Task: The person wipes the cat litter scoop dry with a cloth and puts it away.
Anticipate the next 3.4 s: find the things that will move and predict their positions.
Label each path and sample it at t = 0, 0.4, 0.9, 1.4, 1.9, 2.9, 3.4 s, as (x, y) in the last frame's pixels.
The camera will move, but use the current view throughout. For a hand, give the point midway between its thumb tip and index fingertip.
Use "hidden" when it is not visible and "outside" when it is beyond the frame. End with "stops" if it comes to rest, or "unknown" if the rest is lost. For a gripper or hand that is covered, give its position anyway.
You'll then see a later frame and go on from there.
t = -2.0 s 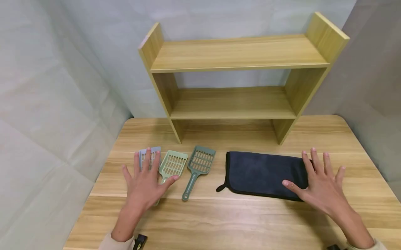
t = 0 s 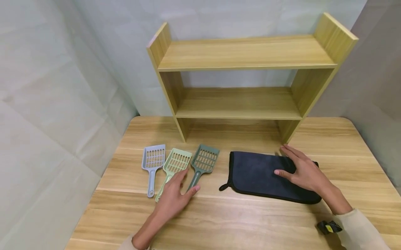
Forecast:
dark green litter scoop: (204, 164) (204, 164) (204, 164) (210, 166) (211, 166) (211, 164) (219, 158)
left hand: (187, 177) (188, 179) (189, 181) (188, 179) (188, 178) (189, 170) (199, 162)

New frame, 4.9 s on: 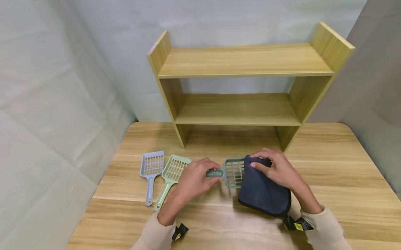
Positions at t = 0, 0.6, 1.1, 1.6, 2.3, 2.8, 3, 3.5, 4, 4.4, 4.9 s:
dark green litter scoop: (231, 174) (232, 174) (233, 177) (231, 175) (233, 178) (230, 173) (228, 172) (229, 171) (226, 164) (228, 164) (227, 168)
dark navy cloth: (263, 187) (261, 187) (262, 189) (263, 189) (257, 192) (256, 188) (256, 187) (251, 186) (254, 182) (253, 181) (246, 188)
left hand: (215, 176) (217, 177) (219, 180) (215, 178) (220, 180) (215, 176) (214, 174) (217, 173) (210, 168) (212, 168) (216, 172)
right hand: (243, 162) (239, 164) (241, 166) (245, 165) (234, 170) (241, 164) (241, 163) (231, 163) (242, 157) (239, 157) (229, 163)

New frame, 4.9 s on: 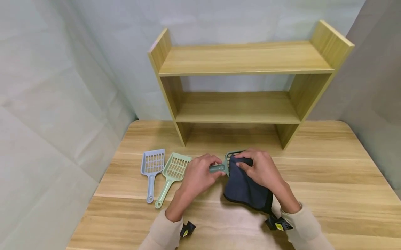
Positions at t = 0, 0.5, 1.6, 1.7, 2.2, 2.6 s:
dark green litter scoop: (227, 166) (226, 161) (228, 164) (227, 164) (223, 159) (220, 155)
dark navy cloth: (246, 185) (253, 178) (248, 188) (249, 186) (260, 175) (265, 170)
left hand: (216, 169) (211, 165) (213, 169) (212, 168) (206, 164) (200, 161)
right hand: (229, 161) (241, 155) (232, 164) (235, 162) (249, 152) (255, 146)

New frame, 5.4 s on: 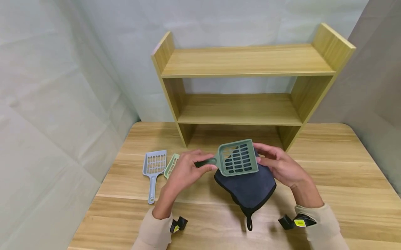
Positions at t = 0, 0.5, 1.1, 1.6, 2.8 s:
dark green litter scoop: (231, 159) (231, 159) (226, 156) (230, 155) (217, 150)
dark navy cloth: (250, 183) (249, 184) (253, 180) (242, 183) (261, 177)
left hand: (209, 163) (210, 163) (204, 160) (208, 160) (197, 155)
right hand: (245, 154) (242, 156) (247, 153) (240, 157) (256, 150)

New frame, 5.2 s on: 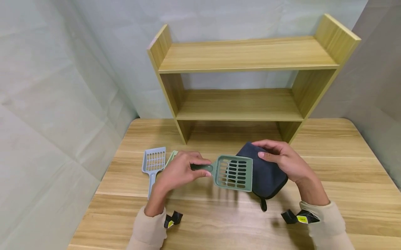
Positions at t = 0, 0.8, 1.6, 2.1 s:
dark green litter scoop: (226, 172) (234, 176) (218, 154) (217, 143)
dark navy cloth: (263, 172) (266, 175) (251, 175) (240, 175)
left hand: (206, 171) (212, 175) (198, 157) (197, 150)

